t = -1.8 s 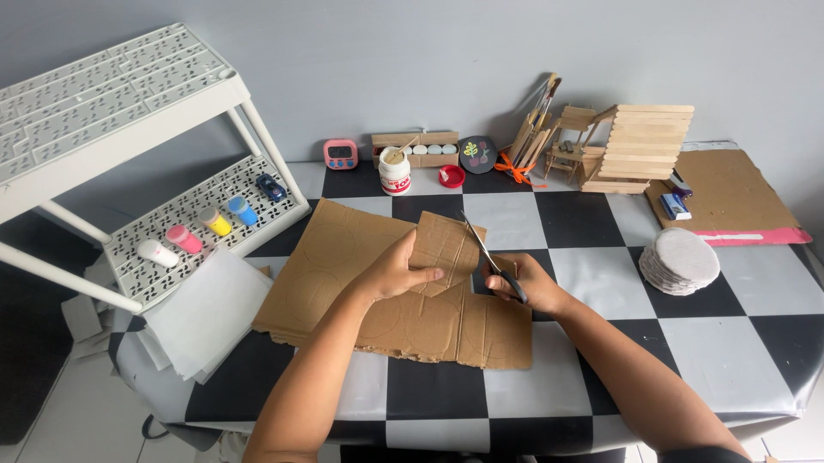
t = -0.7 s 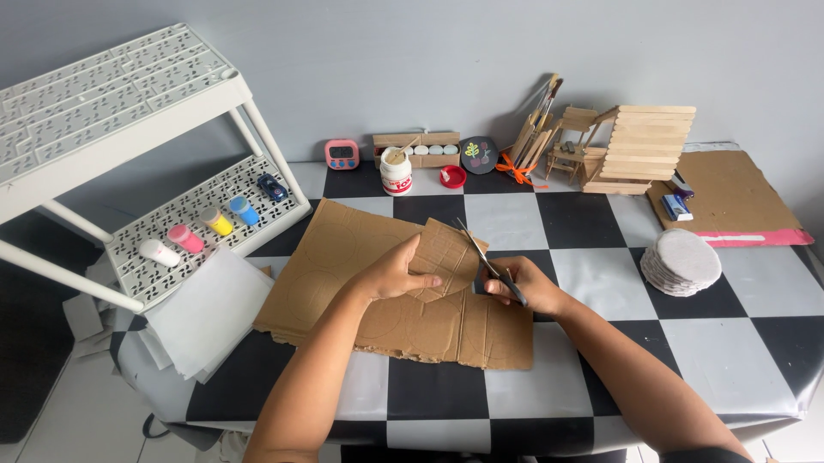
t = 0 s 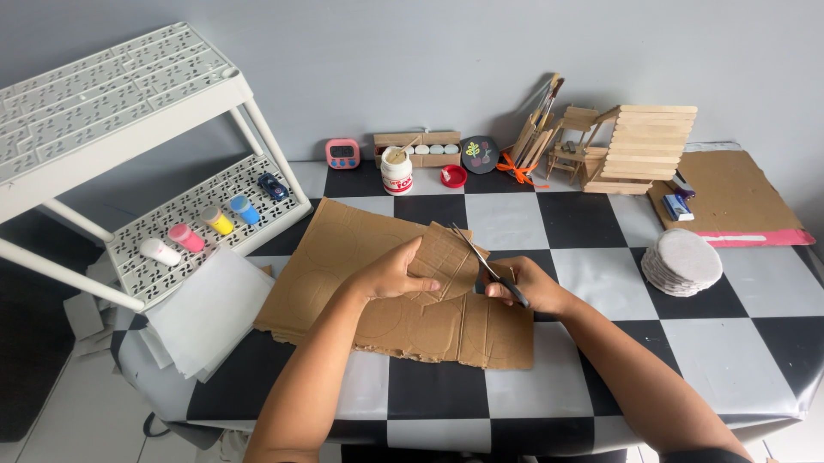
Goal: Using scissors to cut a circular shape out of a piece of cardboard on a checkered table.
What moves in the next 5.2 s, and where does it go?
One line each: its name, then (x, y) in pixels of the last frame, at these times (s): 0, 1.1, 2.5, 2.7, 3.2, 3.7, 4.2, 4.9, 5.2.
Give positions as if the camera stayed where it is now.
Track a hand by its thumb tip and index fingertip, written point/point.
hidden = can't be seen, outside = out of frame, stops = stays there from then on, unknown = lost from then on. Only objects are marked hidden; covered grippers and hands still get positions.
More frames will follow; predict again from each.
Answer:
black-handled scissors: (492, 270) (469, 243) (472, 248) (471, 248) (471, 249) (469, 252) stops
small cardboard cutout: (447, 261) (425, 220) (425, 226) (424, 226) (423, 228) (422, 230) (421, 232) stops
left hand: (442, 291)/(442, 241) (435, 237)/(421, 226) (437, 244)/(423, 230) (436, 244)/(422, 231) (436, 248)/(424, 233) (431, 248)/(419, 234) (428, 249)/(418, 233) (428, 255)/(419, 235) (426, 256)/(417, 235)
right hand: (478, 293)/(491, 295) (456, 252)/(455, 270) (455, 260)/(458, 270) (454, 260)/(459, 270) (456, 262)/(460, 275) (453, 266)/(460, 275) (452, 269)/(461, 274) stops

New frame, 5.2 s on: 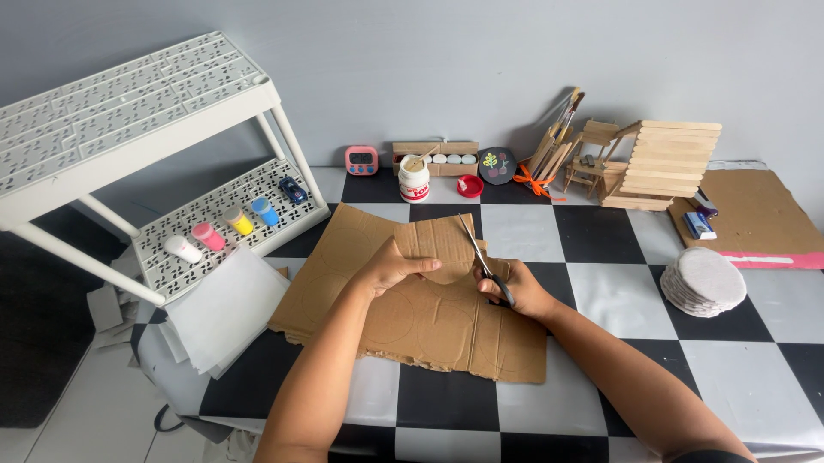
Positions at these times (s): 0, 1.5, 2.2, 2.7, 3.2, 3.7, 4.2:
small cardboard cutout: (440, 248) (442, 258) (443, 265) (447, 269) (443, 270) (450, 235) (391, 218)
left hand: (443, 266)/(435, 245) (443, 278)/(439, 255) (443, 284)/(440, 258) (446, 290)/(442, 262) (440, 292)/(436, 263) (443, 237)/(438, 235) (404, 215)/(391, 217)
right hand: (468, 285)/(479, 290) (473, 291)/(486, 295) (476, 298)/(486, 299) (481, 296)/(487, 301) (481, 305)/(491, 304) (477, 281)/(488, 287) (490, 279)/(496, 296)

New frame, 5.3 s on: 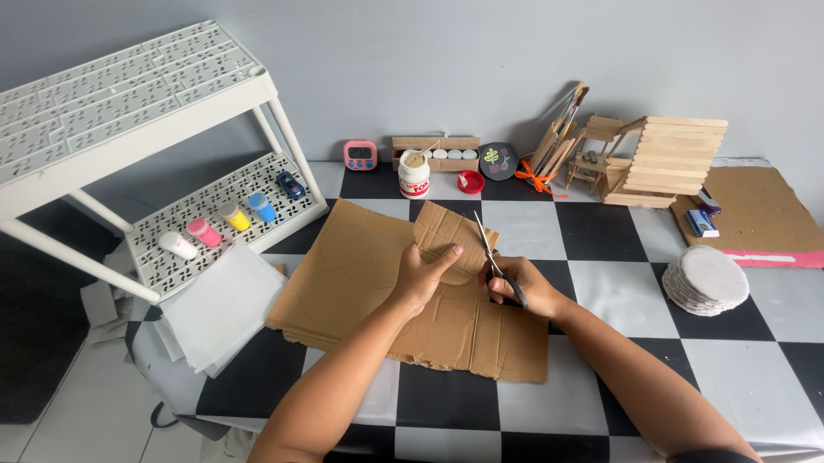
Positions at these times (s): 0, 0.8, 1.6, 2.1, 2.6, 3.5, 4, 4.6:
small cardboard cutout: (452, 238) (450, 237) (451, 243) (448, 242) (451, 248) stops
left hand: (463, 247)/(451, 238) (460, 244)/(450, 236) (464, 254)/(453, 242) (457, 252)/(449, 242) (468, 261)/(457, 246) (470, 272)/(463, 251) (462, 272)/(457, 253) (471, 265)/(459, 246)
right hand: (481, 281)/(480, 287) (479, 284)/(485, 287) (484, 281)/(486, 288) (479, 288)/(486, 290) (484, 283)/(485, 291) (489, 294)/(488, 294) (489, 301)/(494, 299) (482, 287)/(485, 291)

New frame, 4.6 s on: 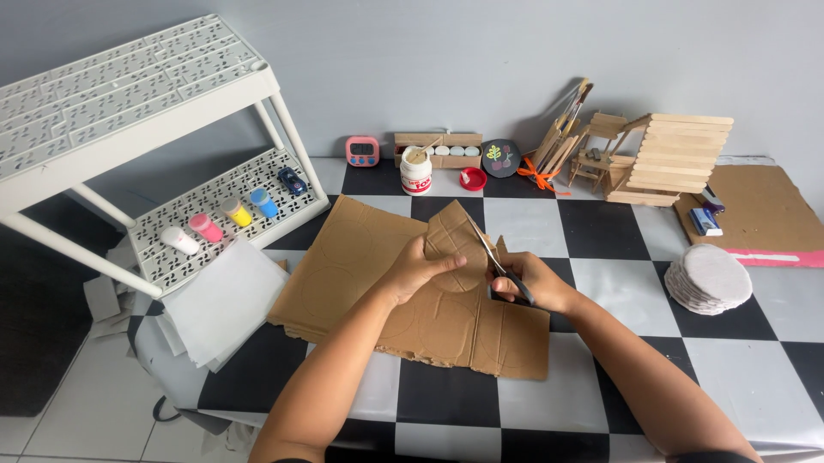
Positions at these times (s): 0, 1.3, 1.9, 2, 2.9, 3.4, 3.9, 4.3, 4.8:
left hand: (474, 262)/(462, 243) (471, 250)/(455, 255) (470, 244)/(455, 250) (469, 246)/(454, 252) (469, 248)/(455, 253) (470, 255)/(456, 256) (468, 254)/(454, 252) (470, 259)/(456, 256) (480, 262)/(465, 258)
right hand: (485, 284)/(487, 288) (484, 282)/(474, 276) (482, 286)/(492, 292) stops

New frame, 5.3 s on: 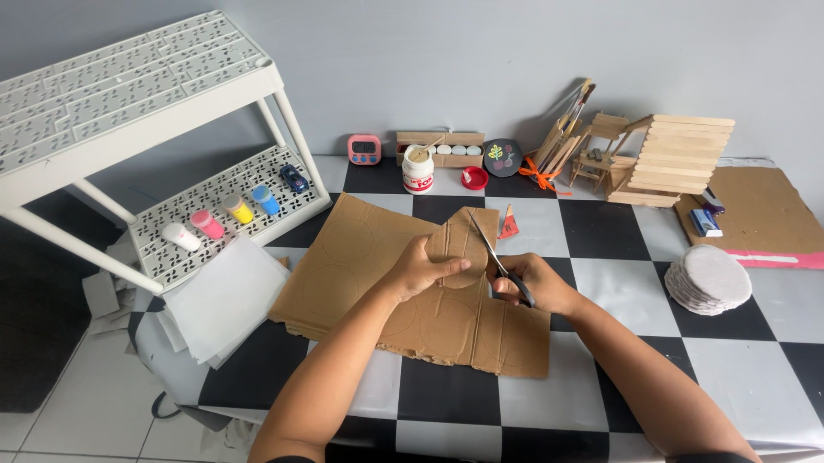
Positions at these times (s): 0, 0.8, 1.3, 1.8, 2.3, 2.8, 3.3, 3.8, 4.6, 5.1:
left hand: (478, 262)/(462, 256) (477, 269)/(466, 257) (478, 275)/(469, 261) (471, 275)/(463, 259) (472, 242)/(456, 236) (480, 253)/(466, 244) (477, 253)/(462, 245) (485, 262)/(469, 249) (483, 268)/(471, 251) (478, 270)/(467, 251)
right hand: (484, 285)/(492, 293) (489, 288)/(493, 291) (493, 289)/(495, 293) (490, 297)/(495, 295) (474, 284)/(480, 279) (483, 279)/(485, 285) (482, 284)/(486, 283) (482, 282)/(503, 293) (485, 291)/(503, 295) (489, 295)/(512, 295)

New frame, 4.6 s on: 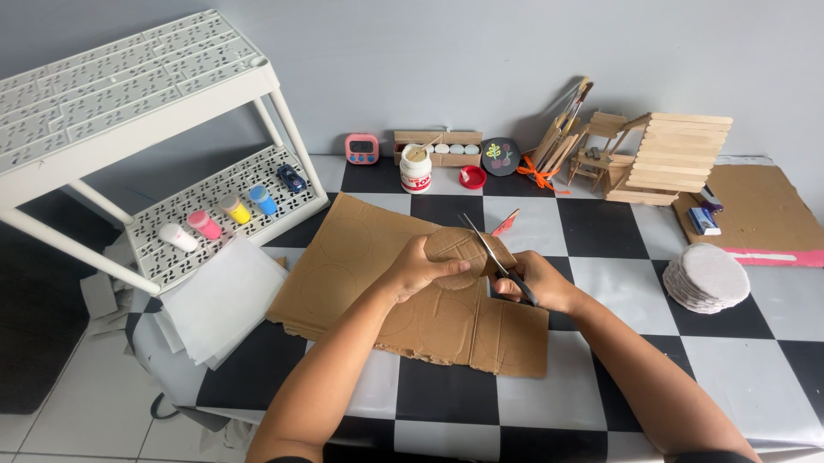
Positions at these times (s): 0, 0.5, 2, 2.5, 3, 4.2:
black-handled scissors: (500, 266) (499, 266) (498, 271) (498, 272) (498, 272) (486, 278)
small cardboard cutout: (456, 257) (454, 258) (453, 267) (456, 272) (459, 279) (427, 215)
left hand: (481, 267)/(469, 250) (476, 269)/(466, 250) (469, 284)/(462, 262) (477, 291)/(469, 264) (476, 297)/(470, 273) (417, 218)/(411, 201)
right hand: (483, 290)/(501, 294) (487, 294)/(510, 294) (487, 304)/(511, 299) (487, 304)/(507, 300) (486, 304)/(507, 300) (505, 321)/(486, 246)

